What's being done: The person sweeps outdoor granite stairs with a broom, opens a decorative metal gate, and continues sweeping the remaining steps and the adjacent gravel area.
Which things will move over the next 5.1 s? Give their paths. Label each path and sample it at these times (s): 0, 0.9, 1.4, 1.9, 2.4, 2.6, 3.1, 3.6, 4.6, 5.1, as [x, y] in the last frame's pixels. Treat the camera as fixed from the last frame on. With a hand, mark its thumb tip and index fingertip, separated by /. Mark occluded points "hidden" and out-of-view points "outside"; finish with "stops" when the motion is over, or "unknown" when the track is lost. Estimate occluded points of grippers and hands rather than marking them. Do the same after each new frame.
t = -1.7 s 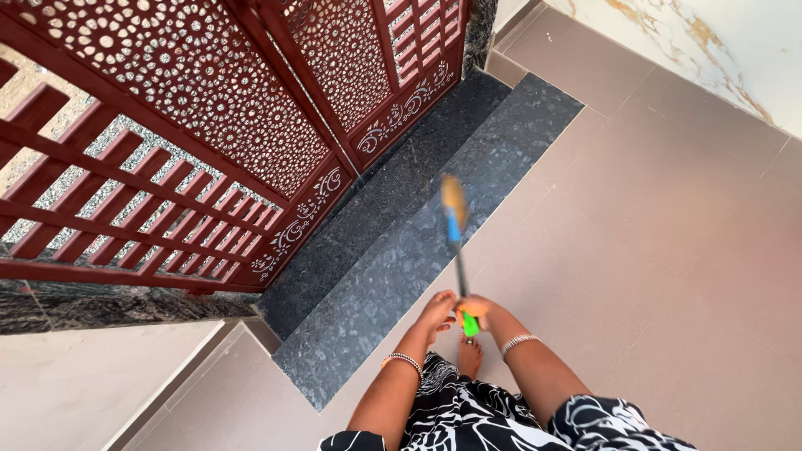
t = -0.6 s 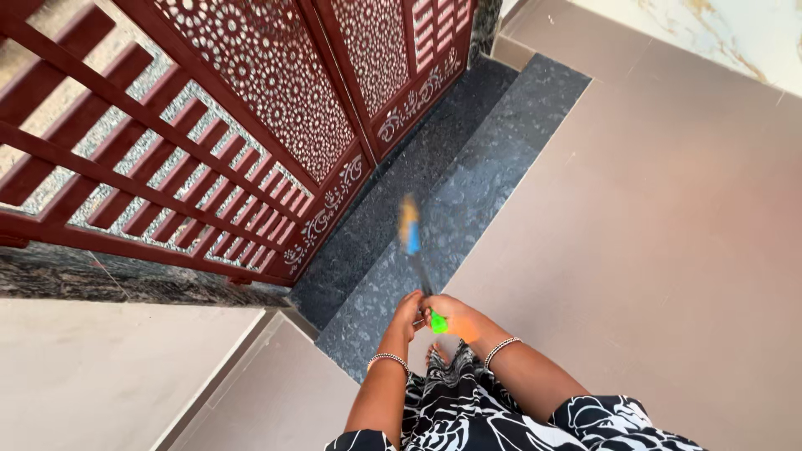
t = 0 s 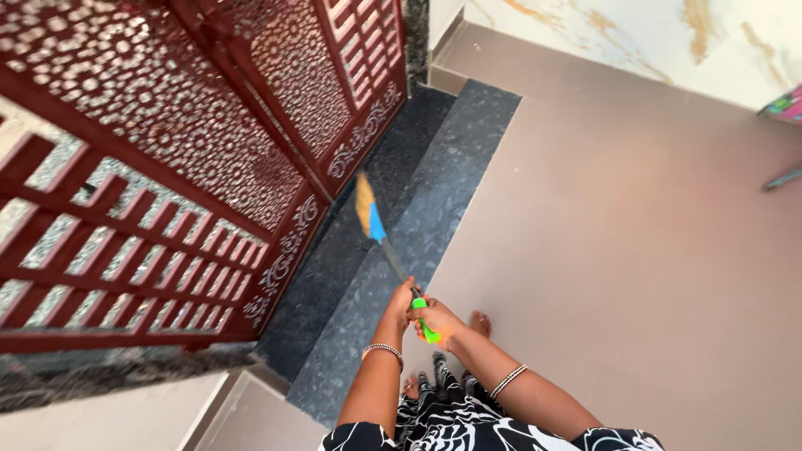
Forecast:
grass broom with blue and green handle: [386, 248] [520, 183] [479, 163] [628, 141] [479, 107] [468, 92] [619, 95] [541, 58] [704, 89] [608, 1]
left hand: [412, 274]/[421, 287] [501, 217]/[498, 216] [503, 207]/[504, 211] [561, 164]/[563, 167] [506, 143]/[498, 141] [503, 130]/[487, 129] [570, 115]/[570, 121] [532, 100]/[531, 102] [646, 91]/[644, 97] [585, 47]/[587, 55]
right hand: [409, 315]/[412, 310] [500, 242]/[502, 240] [504, 213]/[502, 214] [574, 164]/[576, 163] [494, 150]/[493, 157] [494, 135]/[488, 138] [578, 114]/[584, 119] [531, 118]/[533, 116] [657, 99]/[657, 102] [579, 56]/[581, 60]

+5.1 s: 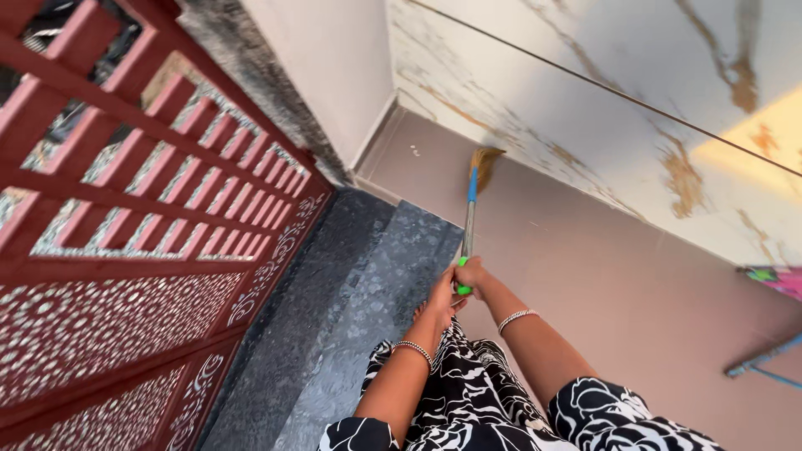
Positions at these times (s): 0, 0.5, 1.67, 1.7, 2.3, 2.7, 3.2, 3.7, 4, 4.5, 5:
grass broom with blue and green handle: [471, 213] [448, 206] [445, 320] [453, 325] [272, 424] [228, 430] outside outside outside outside outside
left hand: [452, 268]/[459, 269] [461, 297]/[469, 292] [450, 395]/[456, 389] [449, 398]/[455, 392] outside outside outside outside outside outside outside
right hand: [450, 271]/[453, 275] [483, 268]/[496, 244] [454, 373]/[460, 379] [455, 372]/[460, 376] outside outside outside outside outside outside outside

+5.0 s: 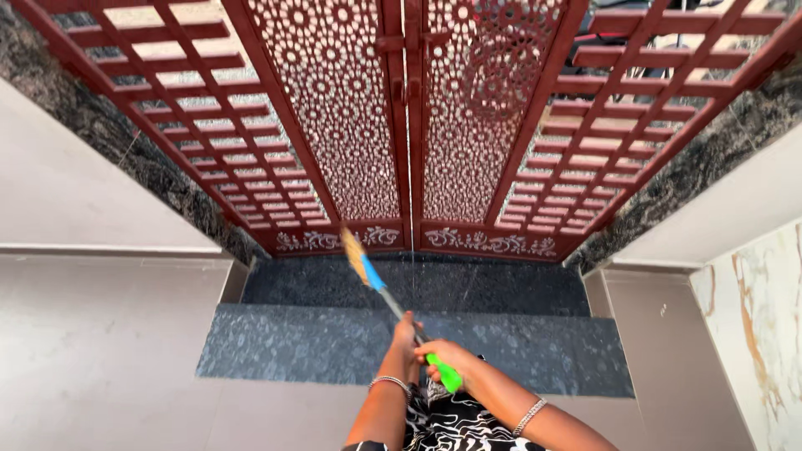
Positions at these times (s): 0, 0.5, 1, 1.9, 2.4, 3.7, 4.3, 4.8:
grass broom with blue and green handle: [390, 301] [434, 256] [444, 231] [432, 225] [420, 223] [444, 206] [436, 224] [427, 233]
maroon decorative metal gate leaf: [282, 132] [282, 132] [282, 132] [282, 132] [282, 132] [251, 46] [230, 67] [247, 128]
left hand: [408, 305]/[418, 317] [438, 199]/[439, 209] [416, 80]/[424, 100] [341, 64]/[358, 71] [354, 137]/[350, 145] [386, 48]/[351, 22] [371, 57]/[343, 8] [434, 235]/[433, 246]
right hand: [416, 353]/[421, 359] [427, 280]/[431, 283] [442, 242]/[447, 246] [432, 223]/[436, 226] [422, 223]/[426, 226] [442, 217]/[445, 220] [434, 239]/[436, 244] [417, 263]/[418, 268]

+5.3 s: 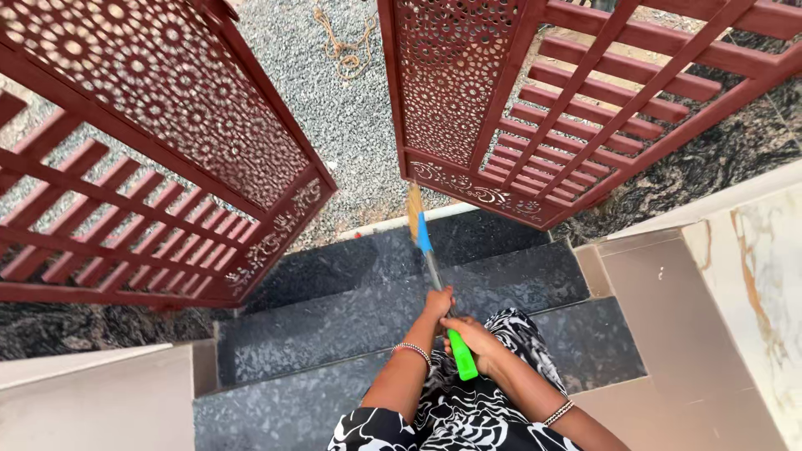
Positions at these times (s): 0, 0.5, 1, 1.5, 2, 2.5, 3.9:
grass broom with blue and green handle: [432, 269] [553, 264] [560, 286] [605, 252] [597, 282] [666, 290] [631, 295]
left hand: [453, 280]/[455, 296] [572, 291]/[579, 305] [575, 315]/[570, 313] [639, 309]/[634, 304] [607, 332]/[609, 329] [652, 327]/[654, 324] [670, 317]/[668, 315]
right hand: [443, 320]/[445, 327] [569, 304]/[571, 309] [575, 320]/[580, 327] [651, 276]/[644, 262] [677, 301]/[649, 284] [707, 310]/[689, 300] [679, 293]/[673, 292]

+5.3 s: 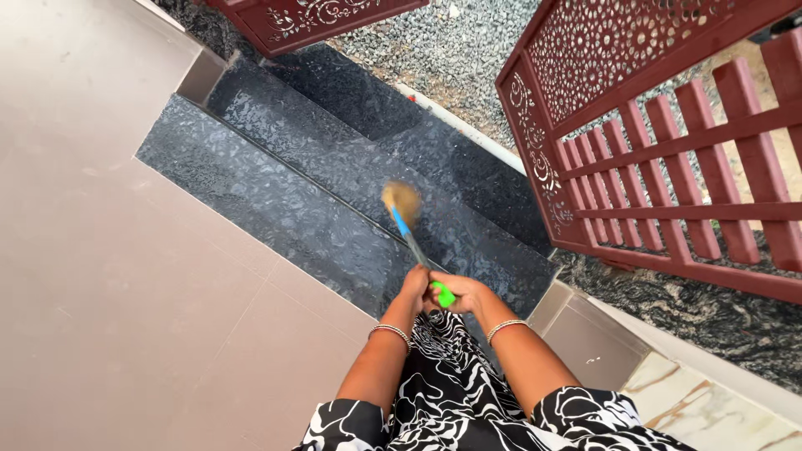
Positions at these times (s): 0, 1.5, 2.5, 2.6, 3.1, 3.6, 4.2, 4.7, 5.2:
grass broom with blue and green handle: [412, 244] [422, 195] [456, 217] [421, 203] [414, 191] [452, 218] [395, 179] [377, 200] [375, 177]
left hand: [429, 266]/[432, 265] [431, 190]/[447, 194] [496, 198]/[514, 199] [473, 200]/[487, 197] [454, 203]/[465, 207] [518, 187]/[529, 199] [435, 181]/[447, 189] [407, 190]/[423, 197] [421, 166]/[433, 169]
right hand: [430, 272]/[431, 282] [477, 229]/[485, 232] [507, 216]/[515, 221] [483, 219]/[483, 217] [451, 211]/[458, 205] [510, 205]/[517, 211] [446, 211]/[450, 195] [411, 198]/[416, 203] [429, 172]/[430, 181]

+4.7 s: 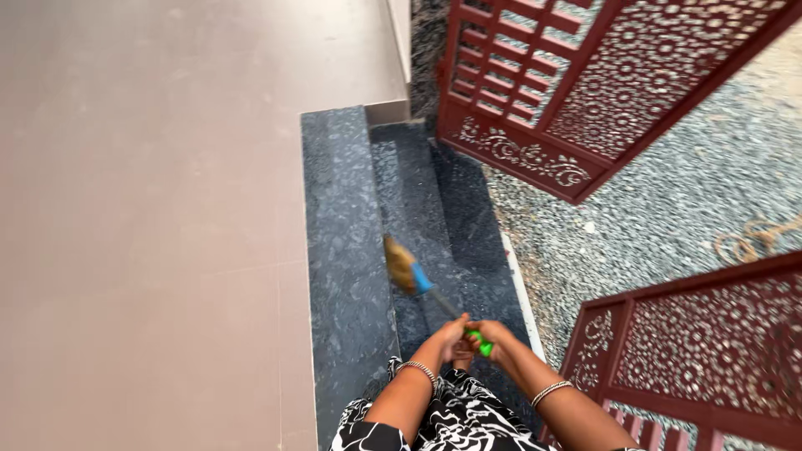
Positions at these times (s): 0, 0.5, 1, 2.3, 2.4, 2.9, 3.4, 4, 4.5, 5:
grass broom with blue and green handle: [437, 297] [453, 280] [443, 228] [463, 279] [452, 290] [495, 310] [432, 288] [417, 246] [413, 185] [419, 144]
left hand: [467, 311]/[474, 328] [494, 304]/[501, 315] [476, 256]/[483, 262] [464, 316]/[473, 323] [466, 318]/[475, 335] [498, 319]/[502, 339] [464, 308]/[472, 323] [432, 279]/[437, 280] [428, 219]/[441, 230] [422, 179]/[434, 189]
right hand: [464, 319]/[464, 328] [498, 315]/[492, 322] [477, 266]/[482, 271] [465, 324]/[465, 332] [465, 343]/[466, 353] [490, 335]/[492, 341] [460, 343]/[460, 348] [427, 296]/[428, 303] [426, 229]/[428, 234] [419, 185]/[423, 190]

